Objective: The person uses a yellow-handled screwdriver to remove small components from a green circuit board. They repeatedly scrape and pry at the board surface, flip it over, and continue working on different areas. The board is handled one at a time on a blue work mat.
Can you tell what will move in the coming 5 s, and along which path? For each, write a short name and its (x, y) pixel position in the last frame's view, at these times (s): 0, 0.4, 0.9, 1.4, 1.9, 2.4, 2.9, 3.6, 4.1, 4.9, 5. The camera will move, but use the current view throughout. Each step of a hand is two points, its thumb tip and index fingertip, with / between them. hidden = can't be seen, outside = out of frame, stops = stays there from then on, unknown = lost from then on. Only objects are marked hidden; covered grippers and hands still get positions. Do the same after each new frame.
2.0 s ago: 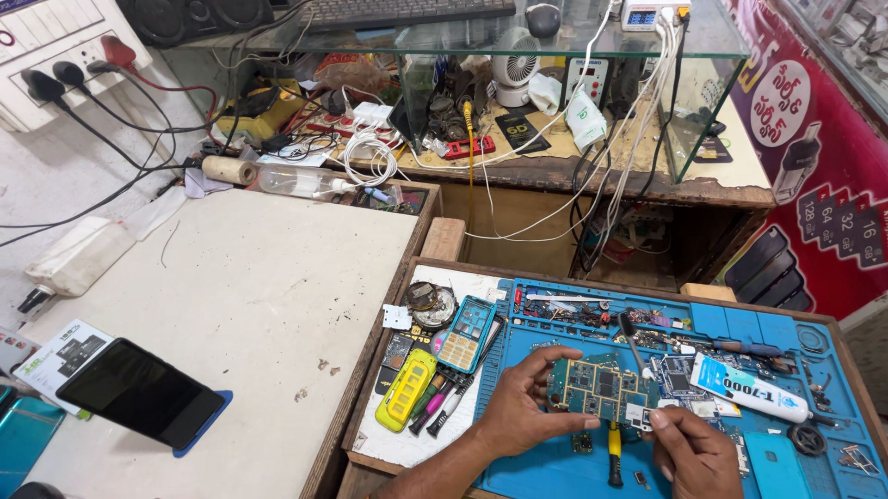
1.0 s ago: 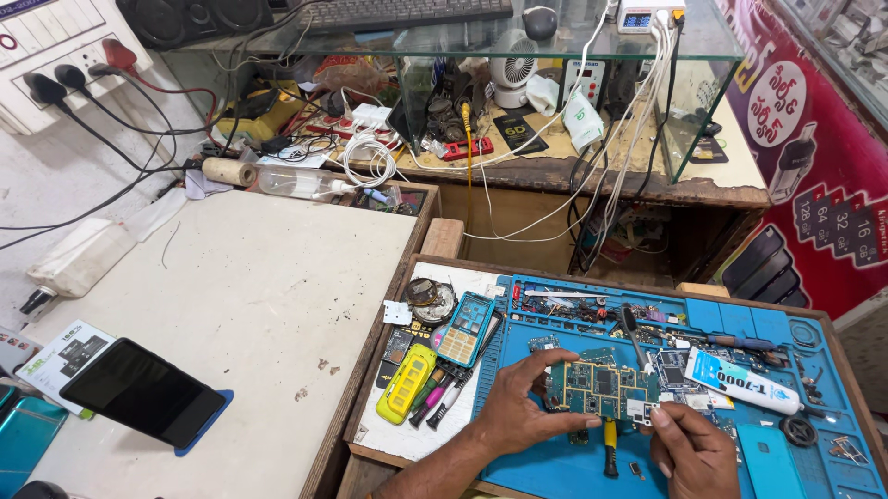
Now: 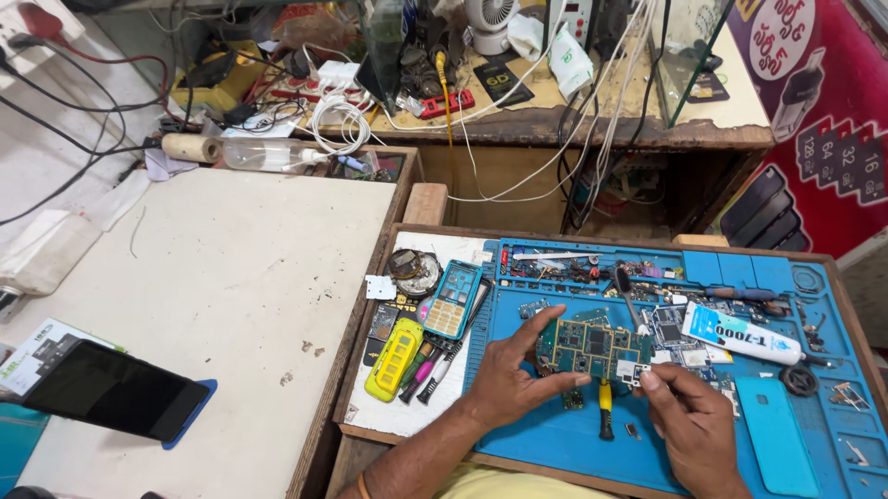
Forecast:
green circuit board: (597, 351) (596, 355) (597, 355) (596, 357) (595, 357) (600, 362) (600, 364) (603, 365) (623, 353) stops
left hand: (583, 386)/(562, 306) (588, 394)/(571, 325) (589, 396)/(572, 328) (586, 396)/(570, 330) (587, 399)/(570, 329) (591, 402)/(574, 331) (593, 405)/(574, 332) (592, 405)/(576, 333) (594, 410)/(572, 320) (582, 419)/(583, 394) (582, 412)/(580, 388)

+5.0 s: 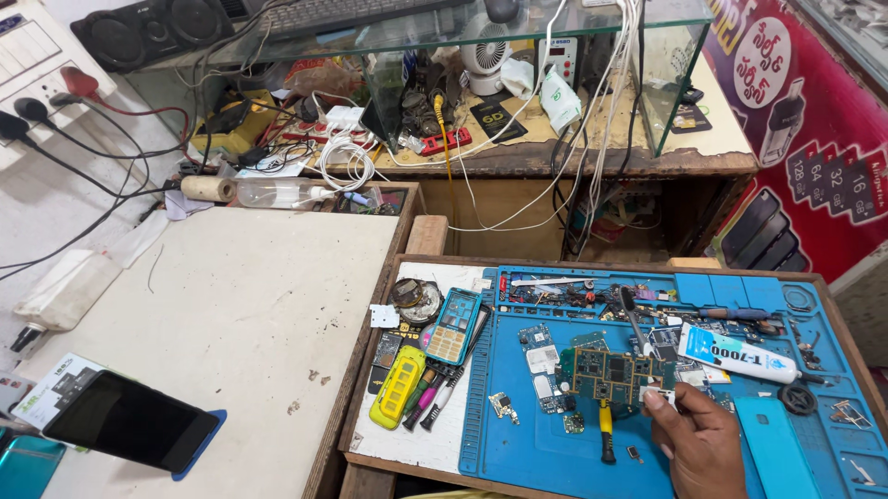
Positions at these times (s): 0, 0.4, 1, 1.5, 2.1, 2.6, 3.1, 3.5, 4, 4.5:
green circuit board: (616, 377) (619, 380) (615, 381) (630, 374) (635, 371) (622, 378) (620, 378) (619, 378) (599, 351) (567, 321)
dark toothbrush: (648, 351) (650, 354) (646, 353) (661, 350) (669, 352) (669, 349) (677, 352) (674, 353) (669, 349) (658, 361)
left hand: (576, 437)/(574, 412) (572, 427)/(570, 404) (575, 427)/(571, 408) (552, 359)/(546, 348) (607, 419)/(587, 328) (607, 420)/(590, 349) (608, 421)/(590, 350) (607, 422)/(587, 350) (594, 390)/(567, 325) (569, 351)/(539, 297)
right hand: (652, 396)/(645, 395) (654, 399)/(646, 400) (650, 401)/(644, 399) (666, 393)/(657, 395) (672, 390)/(663, 390) (683, 385)/(662, 386) (672, 388)/(664, 389) (678, 387)/(666, 391) (678, 389)/(659, 378) (668, 398)/(675, 358)

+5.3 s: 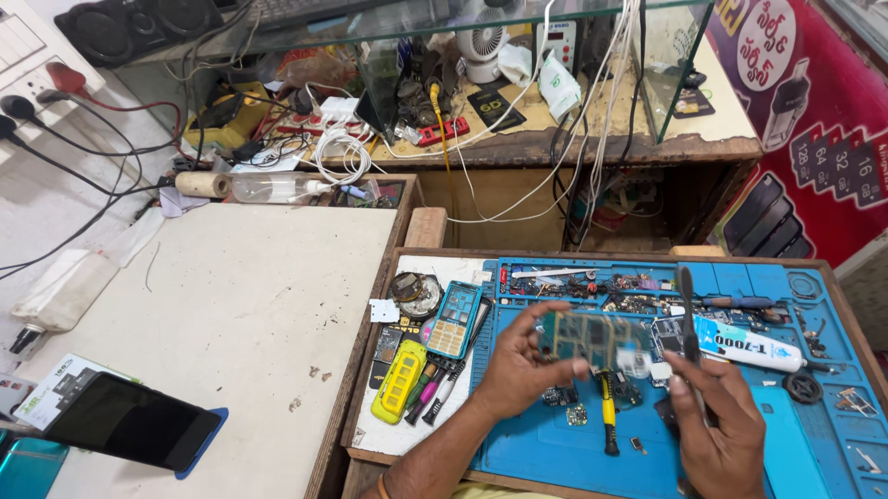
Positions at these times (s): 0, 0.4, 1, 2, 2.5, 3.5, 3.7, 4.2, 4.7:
green circuit board: (594, 341) (610, 380) (614, 385) (614, 388) (617, 395) (613, 389) (611, 385) (612, 387) (609, 372)
dark toothbrush: (691, 344) (664, 347) (664, 349) (661, 353) (656, 355) (655, 348) (657, 346) (660, 348) (671, 334)
left hand: (581, 366)/(570, 308) (595, 407)/(599, 344) (598, 413)/(604, 351) (598, 420)/(604, 360) (600, 426)/(610, 367) (600, 423)/(604, 362) (599, 419)/(598, 357) (598, 420)/(601, 358) (594, 405)/(594, 342)
right hand: (671, 384)/(672, 354) (621, 420)/(650, 359) (621, 421)/(648, 360) (622, 428)/(651, 364) (617, 429)/(640, 368) (621, 426)/(641, 368) (622, 422)/(644, 365) (622, 422)/(649, 364) (627, 414)/(657, 352)

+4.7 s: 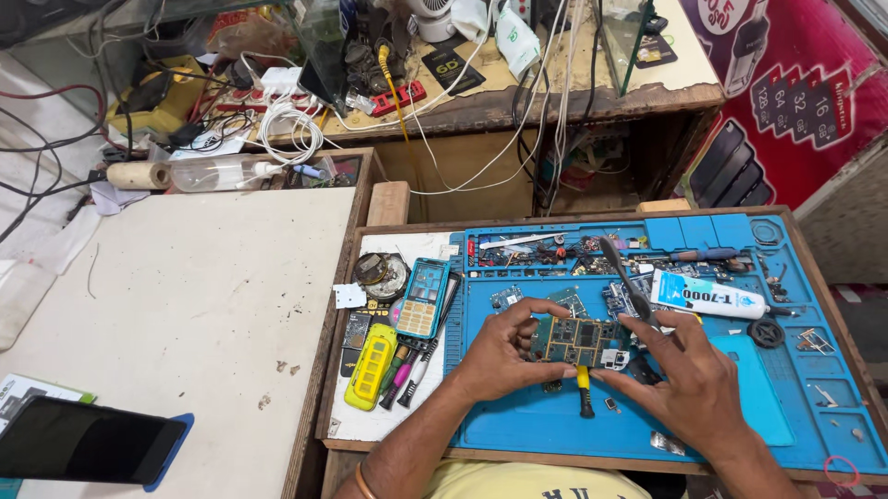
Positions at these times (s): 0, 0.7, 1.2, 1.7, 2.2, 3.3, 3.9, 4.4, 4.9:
green circuit board: (581, 342) (587, 361) (590, 367) (591, 366) (590, 356) (580, 353) (574, 343) (569, 353) (568, 346)
dark toothbrush: (638, 301) (629, 322) (625, 326) (628, 326) (632, 320) (627, 321) (621, 331) stops
left hand: (568, 376)/(566, 315) (575, 392)/(575, 333) (576, 397)/(578, 337) (578, 399)/(582, 335) (559, 340)/(559, 351) (554, 333)/(552, 346) (549, 325)/(550, 339) (548, 324)/(545, 341) (545, 321)/(548, 333)
right hand: (601, 381)/(627, 320) (600, 394)/(618, 332) (596, 400)/(610, 337) (595, 398)/(612, 341) (600, 389)/(616, 331) (593, 392)/(613, 339) (596, 391)/(608, 348) (598, 388)/(609, 350) (599, 384)/(609, 350)

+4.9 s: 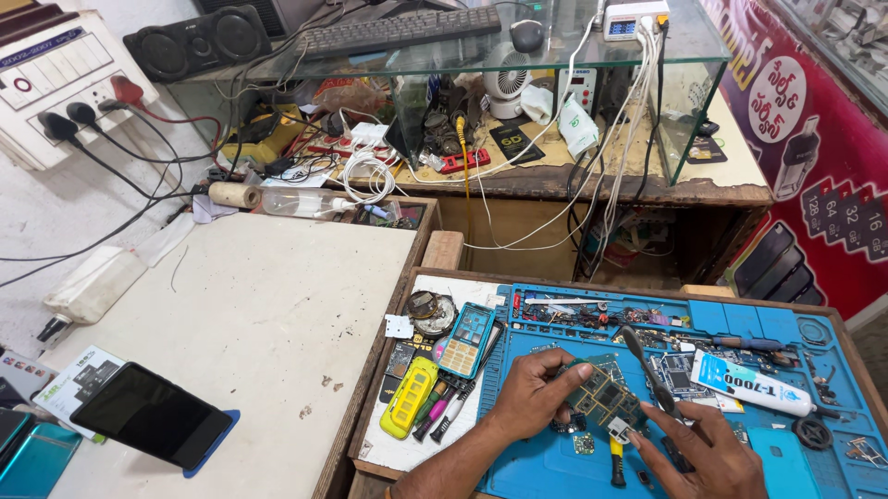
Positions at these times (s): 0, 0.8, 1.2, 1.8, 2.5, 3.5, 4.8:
green circuit board: (604, 398) (605, 380) (621, 414) (618, 417) (615, 411) (618, 417) (603, 448)
left hand: (584, 368)/(585, 382) (576, 362)/(583, 357) (597, 393)/(604, 390) (596, 392)/(601, 389) (595, 388)/(599, 386) (596, 391)/(600, 389) (547, 436)/(638, 425)
right hand: (631, 444)/(645, 409) (633, 439)/(651, 410) (624, 448)/(647, 396) (620, 453)/(642, 399) (620, 454)/(642, 400) (623, 455)/(644, 396) (614, 488)/(634, 426)

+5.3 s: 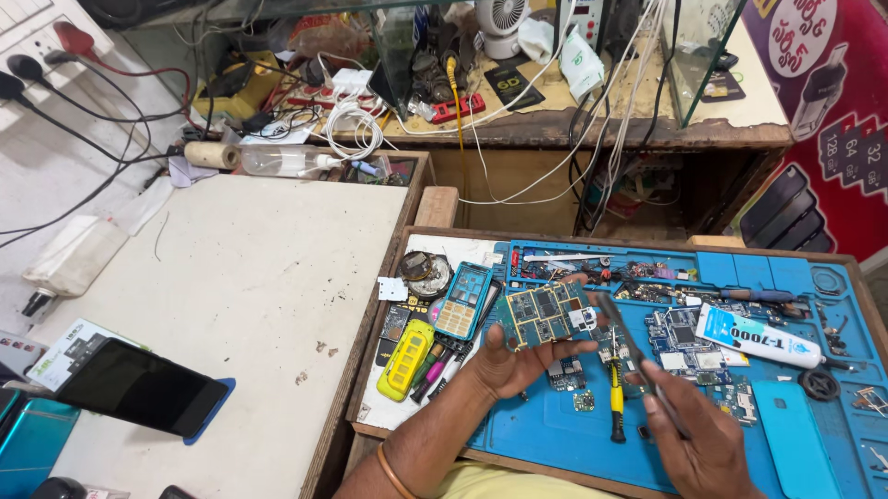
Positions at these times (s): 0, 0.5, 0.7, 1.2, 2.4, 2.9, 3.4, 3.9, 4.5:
green circuit board: (548, 315) (569, 331) (566, 316) (558, 315) (556, 317) stops
dark toothbrush: (642, 367) (610, 368) (597, 389) (597, 380) (605, 367) stops
left hand: (490, 333)/(581, 276) (552, 383)/(581, 272) (563, 378)/(566, 264) (538, 361)/(567, 267) (523, 352)/(574, 277) stops
right hand: (651, 406)/(651, 365) (621, 410)/(624, 372) (613, 426)/(609, 383) (618, 419)/(613, 376) (627, 404)/(624, 368) stops

